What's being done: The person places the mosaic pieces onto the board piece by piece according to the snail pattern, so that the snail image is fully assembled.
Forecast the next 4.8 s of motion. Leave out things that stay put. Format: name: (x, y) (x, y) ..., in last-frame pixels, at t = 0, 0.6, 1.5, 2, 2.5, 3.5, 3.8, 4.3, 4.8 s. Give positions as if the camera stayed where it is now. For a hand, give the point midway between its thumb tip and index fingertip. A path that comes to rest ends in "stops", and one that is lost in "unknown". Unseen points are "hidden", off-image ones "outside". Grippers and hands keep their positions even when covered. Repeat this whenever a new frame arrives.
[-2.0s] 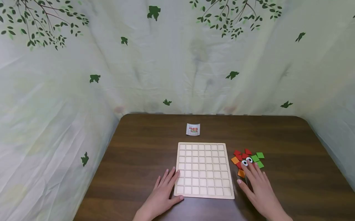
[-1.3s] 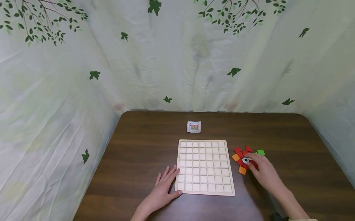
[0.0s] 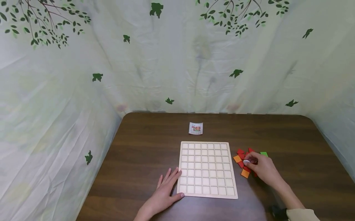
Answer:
white round eye piece: (246, 162) (224, 157) (196, 150) (191, 152) stops
right hand: (239, 162) (218, 157) (191, 150) (186, 151) (190, 151) (233, 159) (242, 159) (247, 159) (246, 161)

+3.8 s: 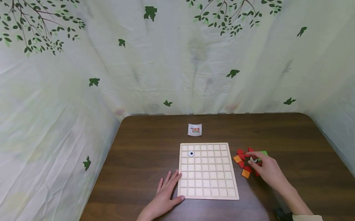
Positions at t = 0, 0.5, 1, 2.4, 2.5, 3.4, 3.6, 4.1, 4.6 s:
white round eye piece: (253, 160) (253, 159) (251, 161) (240, 161) (235, 161) (203, 157) (200, 155) (198, 153) (197, 154)
right hand: (241, 159) (246, 158) (245, 161) (233, 162) (230, 162) (199, 158) (195, 155) (192, 152) (192, 153)

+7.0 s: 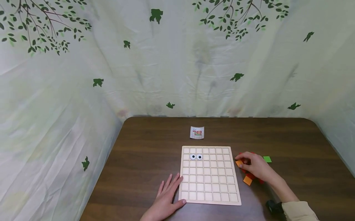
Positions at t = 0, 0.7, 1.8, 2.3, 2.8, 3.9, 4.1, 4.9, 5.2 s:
orange square tile: (239, 163) (242, 165) (227, 160) (215, 162) stops
right hand: (232, 163) (233, 165) (220, 160) (208, 162) (207, 163) (223, 159) (229, 157) (233, 154) (232, 155)

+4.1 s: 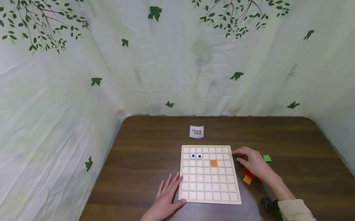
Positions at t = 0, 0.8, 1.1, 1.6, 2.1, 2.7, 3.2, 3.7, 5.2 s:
red quarter-circle tile: hidden (239, 154) (239, 153) (233, 151) (218, 155) (201, 160) (193, 162) stops
right hand: (229, 157) (232, 154) (231, 154) (226, 153) (211, 157) (196, 160) (189, 162) (188, 162) (218, 156)

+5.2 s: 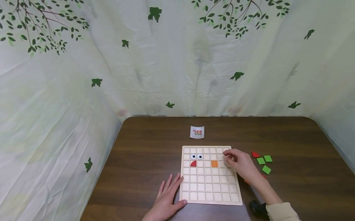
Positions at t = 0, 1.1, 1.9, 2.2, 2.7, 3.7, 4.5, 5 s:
red quarter-circle tile: (255, 155) (254, 153) (253, 154) (253, 154) (245, 155) (214, 158) (200, 161) (200, 163)
right hand: (218, 157) (246, 152) (245, 156) (245, 156) (238, 155) (208, 159) (194, 161) (193, 163)

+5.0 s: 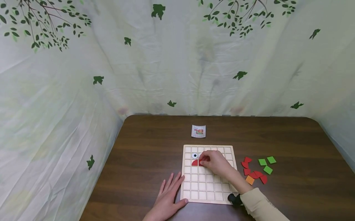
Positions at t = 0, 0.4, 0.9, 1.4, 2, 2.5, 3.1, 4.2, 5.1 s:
red quarter-circle tile: (245, 165) (245, 165) (245, 165) (245, 165) hidden hidden (244, 164) (243, 167) (229, 166)
right hand: (195, 162) (195, 162) (195, 163) (196, 162) (214, 162) (232, 161) (238, 164) (237, 169) (221, 169)

